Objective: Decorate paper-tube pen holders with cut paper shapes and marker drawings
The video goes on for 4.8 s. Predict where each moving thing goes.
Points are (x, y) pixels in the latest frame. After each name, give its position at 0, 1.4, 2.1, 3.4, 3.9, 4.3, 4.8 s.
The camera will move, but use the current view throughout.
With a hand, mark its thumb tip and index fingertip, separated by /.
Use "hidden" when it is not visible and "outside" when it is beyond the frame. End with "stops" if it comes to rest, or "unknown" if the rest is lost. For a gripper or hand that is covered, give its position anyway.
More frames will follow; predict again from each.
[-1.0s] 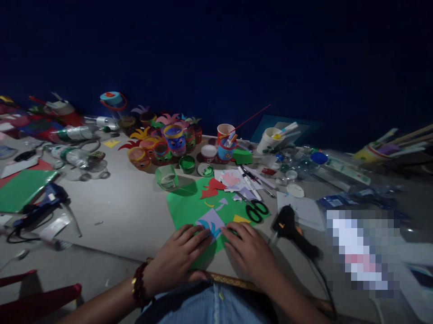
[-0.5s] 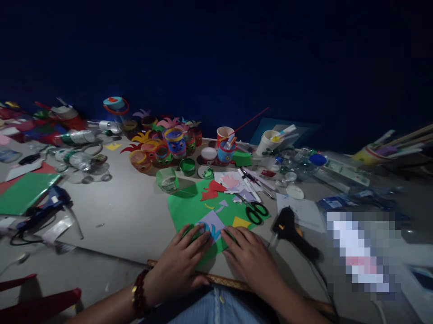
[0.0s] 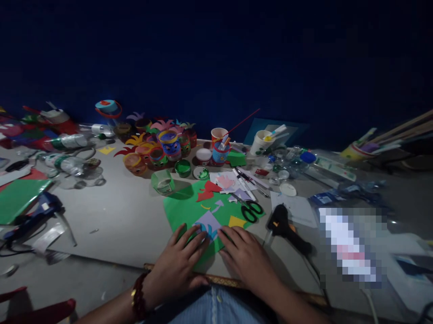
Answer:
black marker pen: (248, 178) (248, 178) (251, 168) (252, 170) (252, 170) (252, 171) (249, 173)
right hand: (222, 249)/(217, 233) (269, 190)/(264, 189) (250, 170)/(249, 173) (252, 172)/(251, 177) (252, 172)/(251, 177) (252, 172)/(250, 177) (244, 175)/(244, 176)

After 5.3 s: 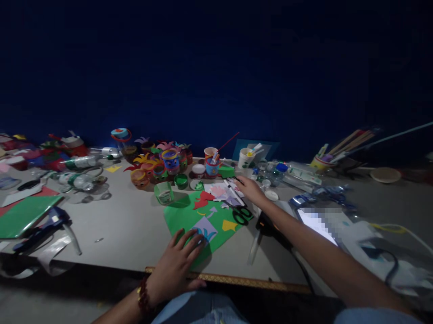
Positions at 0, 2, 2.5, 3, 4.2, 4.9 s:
black marker pen: (237, 181) (258, 204) (269, 199) (248, 213) (207, 211) (208, 212)
right hand: (235, 181)/(233, 184) (249, 204)/(250, 208) (271, 204)/(265, 201) (233, 212)/(228, 223) (199, 220)/(199, 220) (200, 220)/(198, 221)

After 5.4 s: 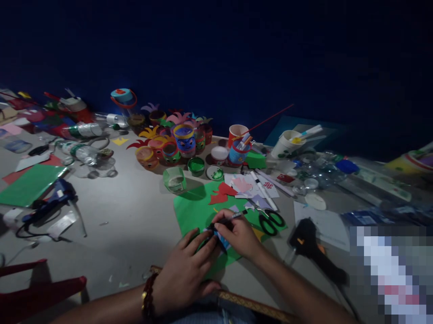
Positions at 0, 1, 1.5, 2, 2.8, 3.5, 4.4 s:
black marker pen: (231, 219) (233, 219) (235, 221) (233, 227) (238, 232) (243, 239) (246, 254)
right hand: (217, 224)/(215, 225) (220, 223)/(218, 225) (223, 226)/(220, 227) (223, 230)/(219, 232) (224, 233)/(219, 235) (227, 237)/(223, 240) (231, 249)/(226, 251)

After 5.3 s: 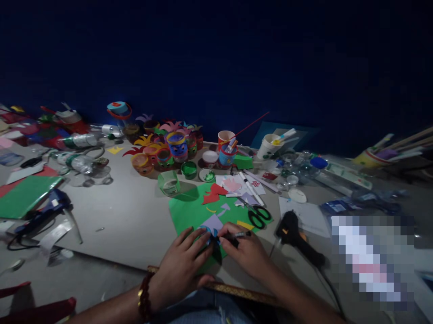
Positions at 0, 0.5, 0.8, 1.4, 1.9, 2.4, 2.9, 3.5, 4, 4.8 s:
black marker pen: (235, 235) (235, 230) (234, 227) (234, 224) (235, 223) (235, 222) (235, 222) (240, 229) stops
left hand: (212, 280)/(216, 245) (213, 281)/(216, 246) (212, 281)/(215, 246) (212, 281)/(217, 246) (212, 282)/(217, 246) (211, 280)/(217, 247) (213, 283)/(217, 246) (223, 280)/(220, 236) stops
right hand: (223, 238)/(220, 241) (224, 234)/(221, 237) (223, 231)/(221, 235) (223, 228)/(221, 231) (222, 227)/(220, 230) (222, 226)/(219, 229) (224, 224)/(222, 227) (226, 228)/(226, 230) stops

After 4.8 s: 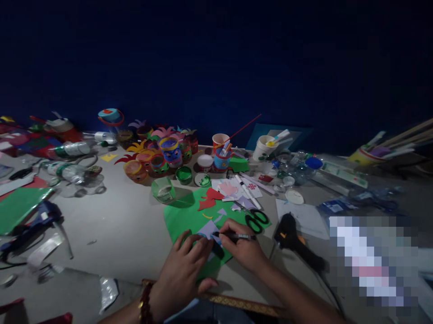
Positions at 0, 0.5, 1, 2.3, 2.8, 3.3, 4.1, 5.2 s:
left hand: (219, 289)/(215, 245) (219, 290)/(216, 245) (220, 290)/(217, 245) (219, 289)/(216, 245) (220, 289)/(216, 245) (219, 288)/(216, 245) (213, 282)/(216, 253) (216, 287)/(216, 252)
right hand: (222, 235)/(222, 238) (222, 235)/(223, 239) (224, 236)/(224, 240) (227, 240)/(227, 244) (227, 241)/(227, 245) (227, 245)/(229, 249) (227, 244)/(228, 247) (229, 239)/(231, 244)

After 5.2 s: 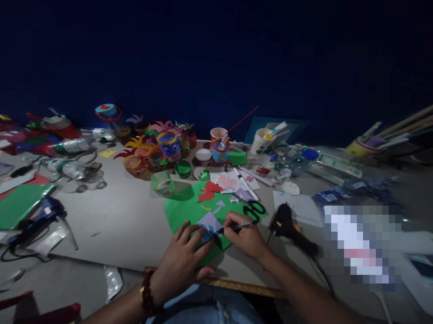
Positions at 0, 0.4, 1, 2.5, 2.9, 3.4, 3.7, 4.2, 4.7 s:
black marker pen: (237, 227) (237, 226) (240, 224) (244, 226) (248, 225) (229, 219) stops
right hand: (227, 228)/(229, 233) (228, 228)/(230, 232) (230, 225)/(233, 230) (232, 226)/(236, 233) (234, 224)/(239, 232) (220, 222)/(220, 221) (220, 219)/(223, 223) stops

